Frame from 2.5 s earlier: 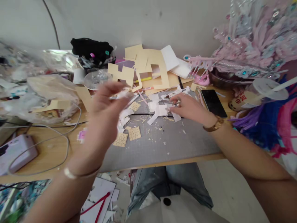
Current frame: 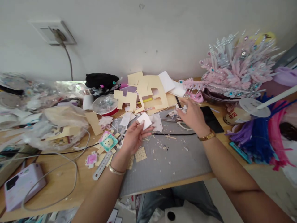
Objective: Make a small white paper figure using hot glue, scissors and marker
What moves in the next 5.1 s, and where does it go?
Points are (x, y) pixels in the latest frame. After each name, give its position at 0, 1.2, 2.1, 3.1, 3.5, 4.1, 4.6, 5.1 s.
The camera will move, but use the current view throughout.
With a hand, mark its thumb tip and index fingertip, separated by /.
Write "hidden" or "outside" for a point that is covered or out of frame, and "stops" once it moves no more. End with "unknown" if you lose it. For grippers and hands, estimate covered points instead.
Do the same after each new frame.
small white folded paper piece: (144, 121) (159, 128) (158, 130) stops
white hot glue gun with orange trigger: (183, 110) (183, 110) (183, 110) (189, 110) (181, 117) (178, 119) stops
left hand: (146, 122)/(144, 121) (163, 133)/(158, 125) (157, 129)/(159, 126) (157, 131)/(157, 125) (157, 131)/(158, 125) (157, 132)/(158, 126) stops
right hand: (176, 110)/(178, 102) (166, 127)/(166, 121) (163, 132)/(162, 135) (182, 116)/(189, 114) (172, 123)/(181, 119) (175, 123)/(179, 121) stops

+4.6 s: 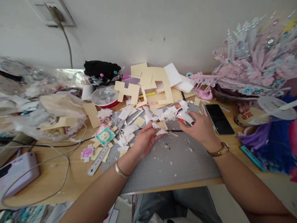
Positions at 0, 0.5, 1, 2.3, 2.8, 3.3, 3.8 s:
white hot glue gun with orange trigger: (184, 116) (184, 116) (184, 116) (187, 115) (188, 113) stops
right hand: (180, 120)/(185, 119) (180, 121)/(184, 120) (181, 120)/(184, 120) (183, 118)/(187, 118) (184, 117)/(188, 118) stops

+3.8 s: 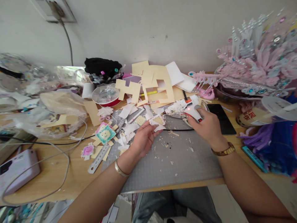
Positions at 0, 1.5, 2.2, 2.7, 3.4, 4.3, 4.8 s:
small white folded paper piece: (158, 123) (162, 125) (164, 127) (165, 128) (166, 128) (168, 131) (168, 132)
left hand: (158, 125)/(157, 122) (162, 129)/(164, 123) (161, 126)/(166, 122) (160, 126)/(165, 122) (160, 126)/(164, 124) (161, 127)/(168, 127) (171, 137)/(173, 132)
right hand: (188, 116)/(190, 115) (181, 117)/(188, 109) (172, 124)/(172, 126) (172, 123)/(173, 126) (172, 122)/(172, 121) (173, 123)/(172, 124) (170, 128)/(168, 126)

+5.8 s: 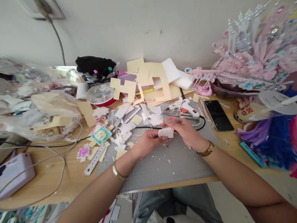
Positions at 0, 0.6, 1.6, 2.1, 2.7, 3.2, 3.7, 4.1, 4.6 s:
small white folded paper piece: (166, 133) (163, 129) (154, 121) (140, 112) (137, 111) (136, 111) (137, 111) stops
black smartphone: (219, 115) (219, 115) (219, 115) (219, 115) (217, 113) (217, 113) (215, 110) (217, 112) hidden
left hand: (170, 139)/(170, 138) (168, 135)/(169, 130) (153, 123)/(152, 116) (146, 119)/(142, 108) (142, 116)/(138, 108) stops
right hand: (164, 122)/(165, 128) (168, 119)/(169, 124) (182, 109)/(176, 117) (210, 105)/(217, 101) (210, 116)/(227, 108) (212, 115)/(228, 109) (215, 115)/(225, 104) (213, 124)/(234, 112) unknown

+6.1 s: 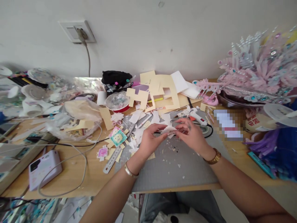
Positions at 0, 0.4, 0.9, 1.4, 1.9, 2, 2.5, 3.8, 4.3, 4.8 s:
small white folded paper piece: (169, 129) (169, 132) (171, 132) (170, 131) (166, 132) (166, 133) (165, 132) (166, 136) (165, 136) (163, 132)
left hand: (171, 134)/(167, 128) (169, 132)/(168, 131) (170, 132)/(169, 129) (175, 142)/(173, 131) (176, 145)/(174, 135) (177, 148)/(174, 136) (174, 146)/(173, 131) (162, 124)/(173, 136) (170, 131)/(171, 134) (166, 132)/(170, 128)
right hand: (174, 131)/(175, 124) (173, 134)/(174, 125) (172, 132)/(175, 130) (173, 130)/(176, 128) (172, 131)/(173, 128) (171, 133)/(172, 131) (174, 130)/(177, 131) (173, 131)/(174, 133) (171, 135)/(171, 135) (188, 121)/(197, 113)

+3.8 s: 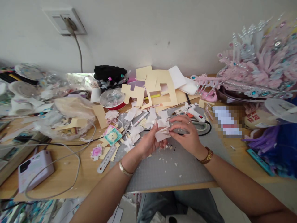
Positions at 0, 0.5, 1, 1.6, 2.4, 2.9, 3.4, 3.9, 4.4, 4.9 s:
small white folded paper piece: (162, 134) (162, 134) (159, 130) (159, 129) (159, 128) (159, 128) (158, 128) (158, 128) stops
white hot glue gun with orange trigger: (195, 114) (195, 114) (192, 111) (192, 110) (182, 117) (182, 117) (183, 117) (184, 116) (185, 115) (186, 114)
left hand: (158, 121)/(170, 134) (166, 128)/(168, 132) (163, 130)/(167, 126) (165, 131)/(167, 126) (165, 132)/(168, 130) (166, 131)/(168, 130) (165, 131)/(168, 128) (164, 130)/(167, 128) (163, 130)/(167, 128) (163, 130)/(165, 128)
right hand: (169, 129)/(170, 131) (168, 133)/(168, 133) (186, 118)/(196, 109) (185, 116)/(192, 108) (179, 122)/(180, 114) (179, 121)/(180, 115) (181, 121)/(181, 114) (182, 119)/(182, 114) (182, 118)/(183, 113) (184, 117)/(184, 112)

